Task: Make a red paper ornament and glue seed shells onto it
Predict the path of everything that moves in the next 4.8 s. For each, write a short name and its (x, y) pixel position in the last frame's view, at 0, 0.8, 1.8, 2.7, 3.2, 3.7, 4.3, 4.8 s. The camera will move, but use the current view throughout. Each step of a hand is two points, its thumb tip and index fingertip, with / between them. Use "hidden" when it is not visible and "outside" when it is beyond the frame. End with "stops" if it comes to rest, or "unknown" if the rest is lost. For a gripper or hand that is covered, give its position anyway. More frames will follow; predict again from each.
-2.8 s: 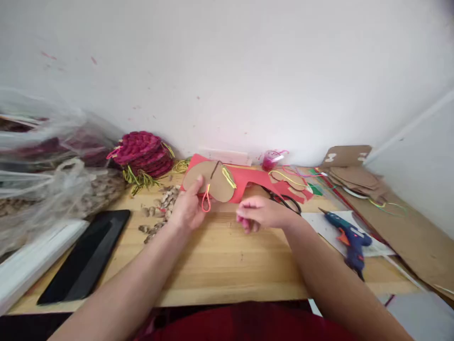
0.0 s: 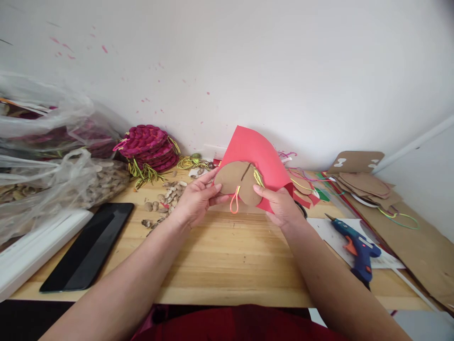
left hand: (225, 185)/(223, 167) (223, 187)/(223, 168) (230, 192)/(230, 172) (227, 190)/(230, 173) (228, 191)/(229, 173) (225, 189)/(230, 173) (226, 186)/(227, 178) (222, 186)/(225, 177)
right hand: (253, 184)/(252, 175) (254, 184)/(256, 172) (253, 184)/(252, 177) (256, 183)/(253, 174) (255, 183)/(253, 177) (256, 183)/(254, 176) (258, 179)/(253, 174) (263, 174)/(255, 177)

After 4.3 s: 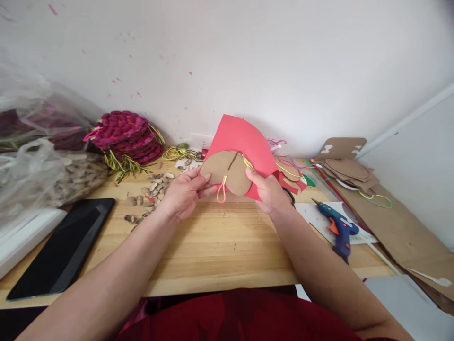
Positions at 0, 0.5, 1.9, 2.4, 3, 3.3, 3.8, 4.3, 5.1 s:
large red paper sheet: (243, 145) (242, 146) (241, 144) (240, 144) (242, 148) (256, 168) stops
right hand: (247, 167)/(243, 163) (252, 162)/(244, 166) (250, 161)/(238, 168) (250, 160)/(239, 168) (250, 161)/(236, 168) (237, 176)/(233, 174) stops

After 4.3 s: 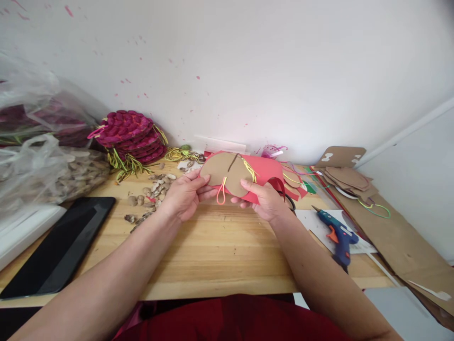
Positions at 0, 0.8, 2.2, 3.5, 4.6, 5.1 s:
left hand: (211, 177)/(215, 169) (213, 175)/(213, 166) (215, 174)/(208, 149) (212, 176)/(205, 150) (195, 161)/(213, 161) (191, 162)/(214, 162)
right hand: (239, 179)/(234, 178) (239, 180)/(236, 180) (251, 170)/(239, 178) (245, 175)/(236, 180) (237, 183)/(237, 184) (236, 185)/(236, 184)

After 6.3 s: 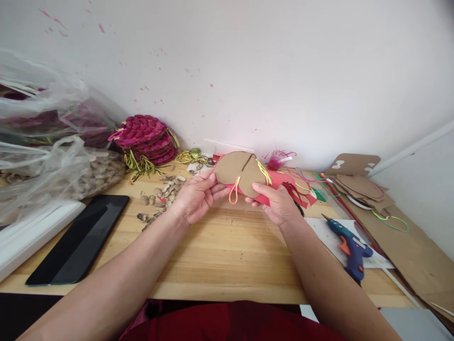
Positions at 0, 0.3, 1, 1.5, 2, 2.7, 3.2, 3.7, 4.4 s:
large red paper sheet: (273, 180) (273, 180) (273, 180) (273, 180) (273, 180) (273, 180) (269, 185) (267, 190) (266, 191)
left hand: (217, 176)/(226, 162) (216, 176)/(225, 163) (216, 176)/(225, 164) (215, 176)/(223, 163) (215, 177)/(222, 164) (214, 176)/(220, 162) (221, 181)/(223, 163) (220, 181)/(221, 162) (222, 181)/(213, 156)
right hand: (250, 183)/(248, 183) (251, 183)/(249, 183) (251, 184)/(249, 183) (251, 185)/(249, 185) (251, 185)/(249, 185) (250, 185)/(248, 187) (250, 183)/(246, 184) (261, 173)/(246, 176) (260, 173)/(248, 177)

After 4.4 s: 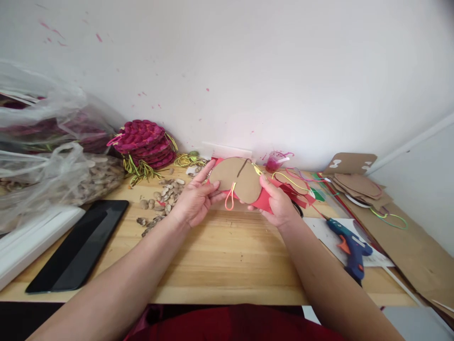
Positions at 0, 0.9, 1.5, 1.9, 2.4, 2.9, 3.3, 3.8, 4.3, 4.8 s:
large red paper sheet: (264, 192) (267, 185) (266, 190) (267, 184) (264, 186) (263, 182) stops
left hand: (220, 183)/(211, 159) (222, 183)/(215, 159) (219, 185)/(223, 170) (220, 185)/(222, 169) (217, 184)/(221, 169) stops

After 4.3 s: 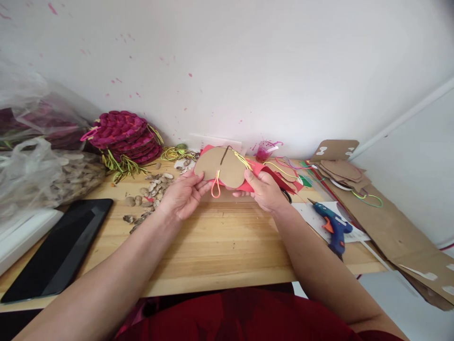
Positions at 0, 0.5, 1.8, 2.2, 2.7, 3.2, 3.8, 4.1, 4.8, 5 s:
brown cardboard heart with cords: (221, 167) (220, 165) (224, 170) (221, 181) (218, 187) (218, 186) (218, 185) (217, 183) (210, 168) (207, 165)
large red paper sheet: (252, 170) (252, 169) (258, 172) (251, 171) (240, 169) (236, 166) (237, 165) (236, 163) (208, 145) (200, 141)
left hand: (204, 174)/(207, 159) (204, 174)/(206, 159) (205, 167)/(211, 161) (208, 174)/(219, 169) (216, 185)/(218, 176) (216, 184)/(218, 174) (220, 185)/(219, 176) (220, 184)/(217, 169) (202, 171)/(201, 154) (198, 168)/(198, 152)
right hand: (243, 169)/(234, 173) (243, 169)/(235, 174) (237, 176)/(237, 180) (236, 185)/(237, 187) (234, 188)/(235, 188) (234, 183)/(251, 170) (228, 189)/(230, 196) (223, 193)/(222, 194) (272, 190)/(272, 194) (269, 192)/(263, 198)

